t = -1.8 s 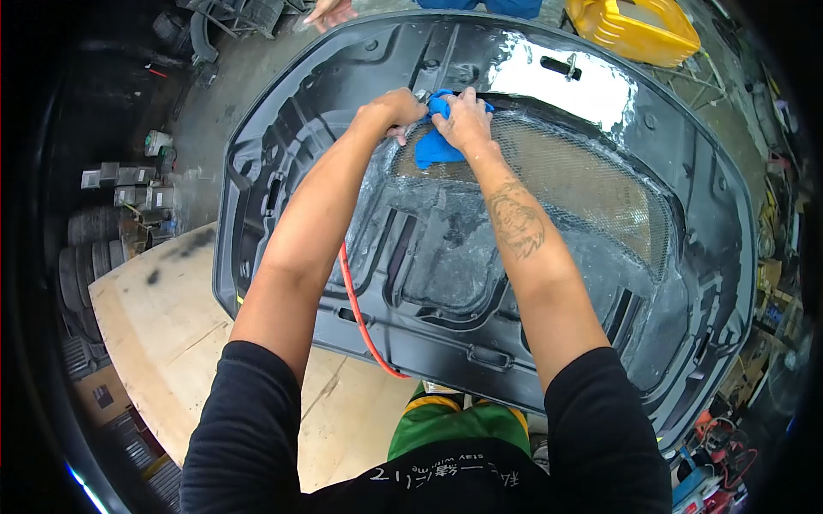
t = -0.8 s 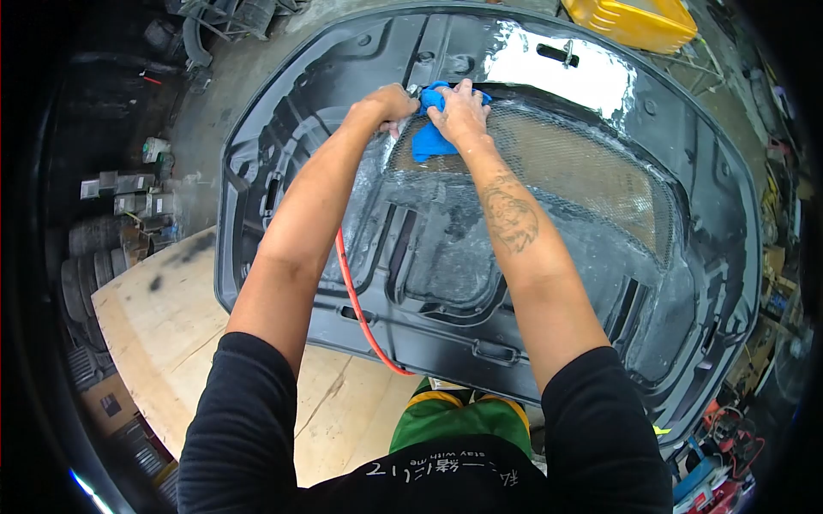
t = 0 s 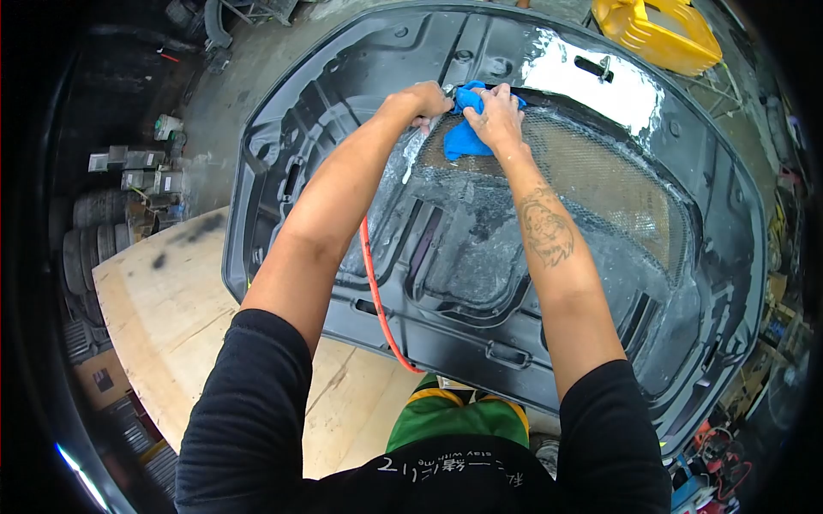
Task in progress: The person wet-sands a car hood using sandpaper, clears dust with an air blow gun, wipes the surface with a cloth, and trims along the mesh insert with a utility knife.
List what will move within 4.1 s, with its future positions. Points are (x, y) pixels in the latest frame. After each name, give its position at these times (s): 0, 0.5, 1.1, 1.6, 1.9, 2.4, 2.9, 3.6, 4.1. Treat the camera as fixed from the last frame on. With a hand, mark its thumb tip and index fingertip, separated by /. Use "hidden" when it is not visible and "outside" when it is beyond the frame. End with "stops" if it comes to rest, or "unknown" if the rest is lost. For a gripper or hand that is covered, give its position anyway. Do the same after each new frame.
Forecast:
blue cloth: (465, 126) (436, 173) (400, 163) (412, 163) (408, 167) (406, 165) (402, 166) (402, 166) (368, 177)
metal air blow gun with red hose: (444, 94) (444, 93) (444, 95) (440, 101) (433, 107) (412, 113) (390, 131) (425, 228) (441, 223)
left hand: (454, 101)/(431, 116) (455, 100)/(433, 116) (457, 104)/(431, 118) (449, 110)/(424, 123) (442, 116)/(417, 130) (437, 122)/(432, 122) (437, 121)/(410, 133) (350, 176)/(343, 175) (335, 164)/(330, 150)
right hand: (467, 109)/(475, 88) (431, 153)/(450, 139) (401, 178)/(406, 150) (398, 178)/(405, 160) (400, 176)/(408, 155) (389, 166)/(398, 147) (398, 237)/(420, 206) (434, 259)/(418, 276) (453, 247)/(434, 265)

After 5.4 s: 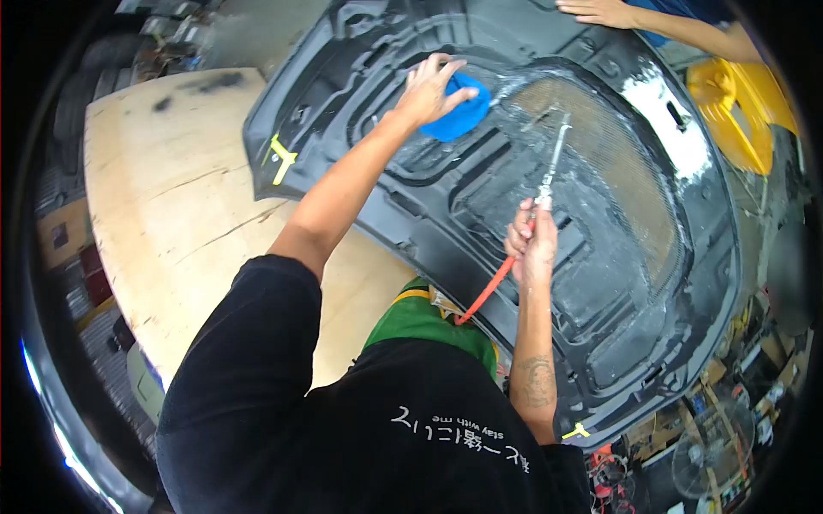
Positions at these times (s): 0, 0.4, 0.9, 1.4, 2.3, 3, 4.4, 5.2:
blue cloth: (457, 109) (454, 113) (464, 99) (475, 90) (467, 95) (453, 103) (508, 96) (474, 111)
metal air blow gun with red hose: (552, 170) (546, 179) (548, 179) (545, 172) (544, 183) (559, 198) (548, 205) (589, 311)
left hand: (474, 94)/(465, 60) (455, 96)/(440, 63) (480, 67)/(458, 62) (490, 97)/(499, 94) (491, 87)/(492, 78) (485, 111)/(491, 103) (543, 89)/(557, 74) (482, 81)/(478, 76)
right hand: (548, 200)/(525, 203) (541, 207)/(519, 211) (547, 205)/(522, 211) (545, 199)/(521, 205) (542, 212)/(519, 216) (554, 225)/(534, 228) (541, 232)/(520, 236) (577, 340)/(559, 345)

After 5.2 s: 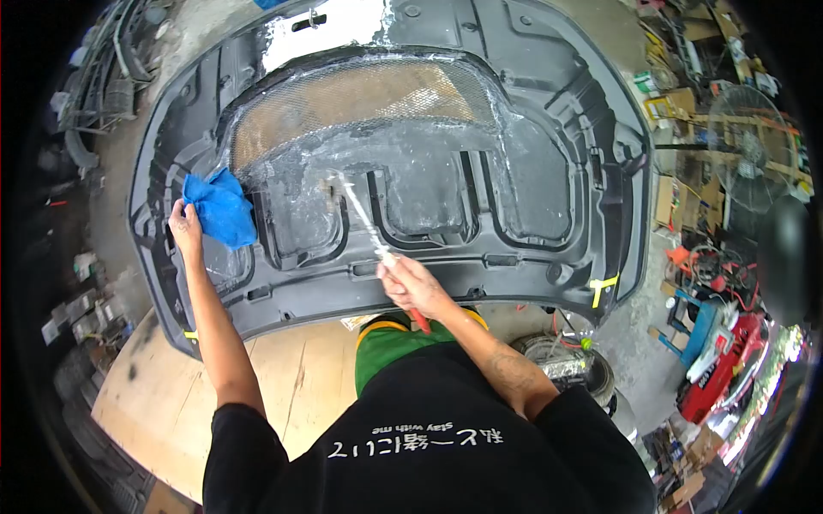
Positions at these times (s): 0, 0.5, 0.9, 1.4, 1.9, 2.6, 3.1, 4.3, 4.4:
blue cloth: (221, 206) (223, 217) (223, 222) (213, 224) (222, 212) (369, 293) (526, 299) (566, 238) (558, 234)
metal air blow gun with red hose: (368, 226) (359, 234) (353, 241) (295, 255) (291, 253) (480, 286) (602, 301) (655, 292) (653, 289)
left hand: (188, 201)/(188, 198) (191, 214)/(178, 209) (221, 179)/(215, 172) (184, 205)/(178, 205) (219, 212)/(216, 200) (398, 304)/(389, 289) (519, 303)/(510, 286) (552, 242)/(536, 235) (543, 236)/(526, 228)

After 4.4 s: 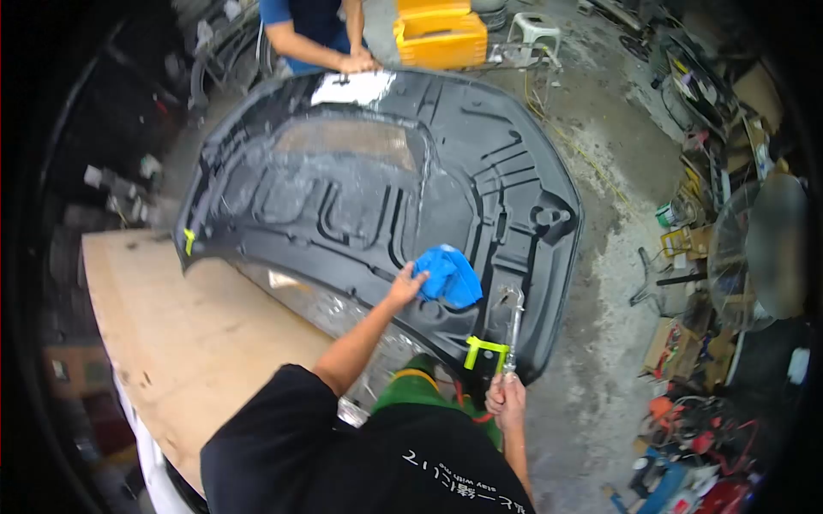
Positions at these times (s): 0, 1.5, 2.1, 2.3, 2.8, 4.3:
blue cloth: (446, 275) (388, 438) (398, 436) stops
metal air blow gun with red hose: (513, 337) (422, 362) (535, 320) (533, 286) (471, 153) (436, 136)
left hand: (426, 267)/(419, 260) (392, 444)/(386, 451) (511, 302)/(502, 302) (507, 252)/(509, 257) (473, 154)/(466, 161) (431, 128)/(433, 133)
right hand: (512, 370)/(497, 377) (443, 377)/(446, 389) (565, 335)/(571, 342) (571, 306)/(570, 304) (471, 153)/(454, 145) (410, 120)/(403, 131)

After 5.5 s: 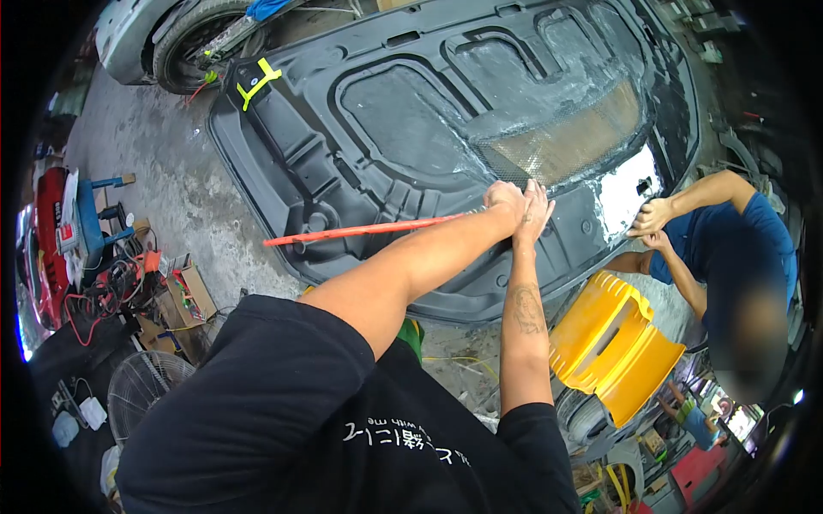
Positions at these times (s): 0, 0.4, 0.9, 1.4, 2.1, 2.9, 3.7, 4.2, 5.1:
metal air blow gun with red hose: (496, 204) (487, 195) (477, 188) (434, 150) (359, 164) (401, 123) (415, 129) (459, 176) (496, 186)
left hand: (514, 205)/(511, 198) (502, 197)/(499, 188) (492, 187)/(487, 178) (449, 142)/(443, 134) (363, 168)/(362, 157) (402, 123)/(392, 125) (420, 127)/(406, 125) (467, 181)/(455, 174) (496, 195)/(486, 185)
right hand: (527, 187)/(531, 177) (519, 179)/(526, 173) (515, 175)/(526, 172) (513, 174)/(528, 172) (362, 162)/(377, 158) (431, 177)/(461, 167) (435, 175)/(469, 164) (455, 190)/(490, 179) (468, 202)/(507, 197)

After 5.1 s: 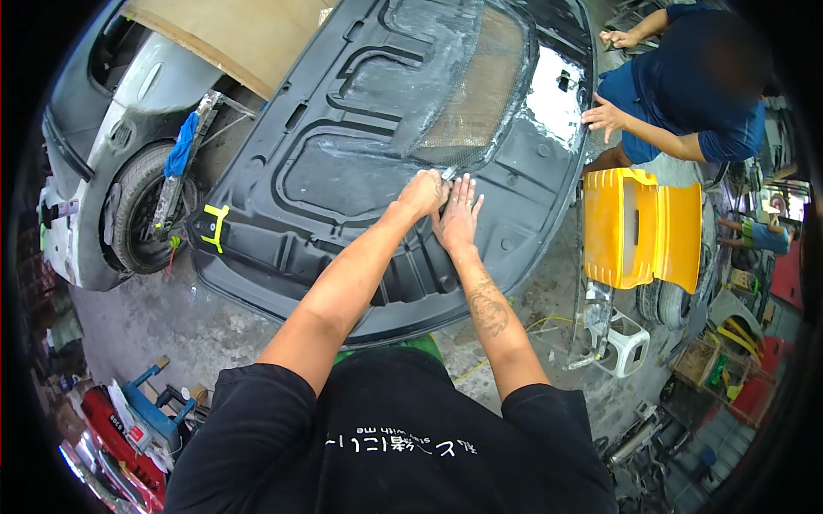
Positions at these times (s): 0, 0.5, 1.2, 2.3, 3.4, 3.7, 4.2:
metal air blow gun with red hose: (444, 176) (431, 170) (401, 201) (465, 275) (507, 134) (507, 133) (510, 121)
left hand: (448, 184)/(436, 181) (444, 171)/(428, 175) (409, 199)/(394, 201) (466, 279)/(454, 274) (502, 130)/(494, 134) (503, 131)/(496, 134) (507, 124)/(497, 120)
right hand: (433, 204)/(460, 178) (431, 202)/(460, 177) (416, 210)/(438, 183) (462, 252)/(480, 222) (522, 100)/(517, 92) (523, 98)/(518, 89) (533, 73)/(530, 62)

